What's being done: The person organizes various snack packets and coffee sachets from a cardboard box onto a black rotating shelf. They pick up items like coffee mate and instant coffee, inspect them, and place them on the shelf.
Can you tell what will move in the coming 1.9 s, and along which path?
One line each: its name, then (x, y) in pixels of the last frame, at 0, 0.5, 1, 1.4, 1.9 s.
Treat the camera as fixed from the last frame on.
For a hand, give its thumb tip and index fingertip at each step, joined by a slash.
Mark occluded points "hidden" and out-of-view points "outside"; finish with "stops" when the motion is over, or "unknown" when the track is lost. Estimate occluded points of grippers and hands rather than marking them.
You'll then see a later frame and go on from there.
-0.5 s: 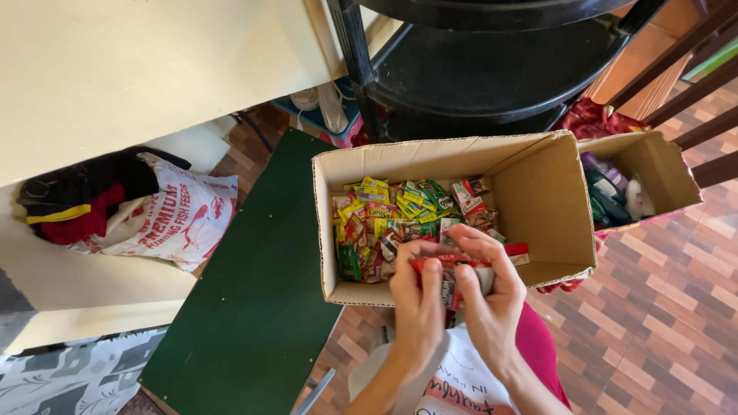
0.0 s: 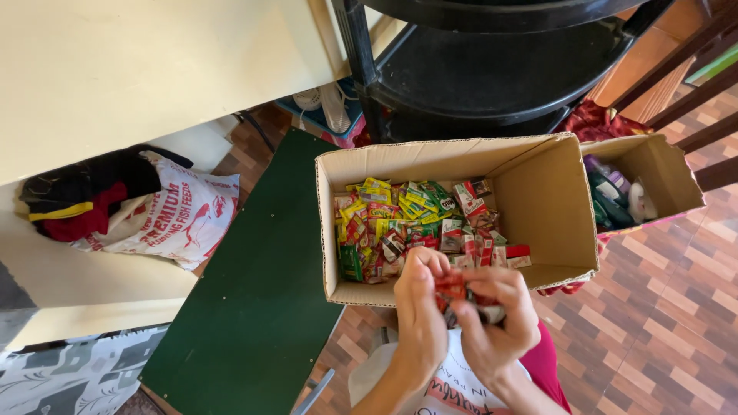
bunch of red instant coffee sachets: (459, 293) (465, 314) (472, 306) (458, 300) (467, 308)
left hand: (420, 268)/(440, 278) (447, 289)/(444, 271) (461, 302)/(463, 282) (437, 283)/(437, 269) (437, 337)/(444, 315)
right hand: (455, 293)/(475, 285) (471, 313)/(475, 294) (470, 317)/(467, 291) (456, 336)/(461, 289) (476, 341)/(487, 327)

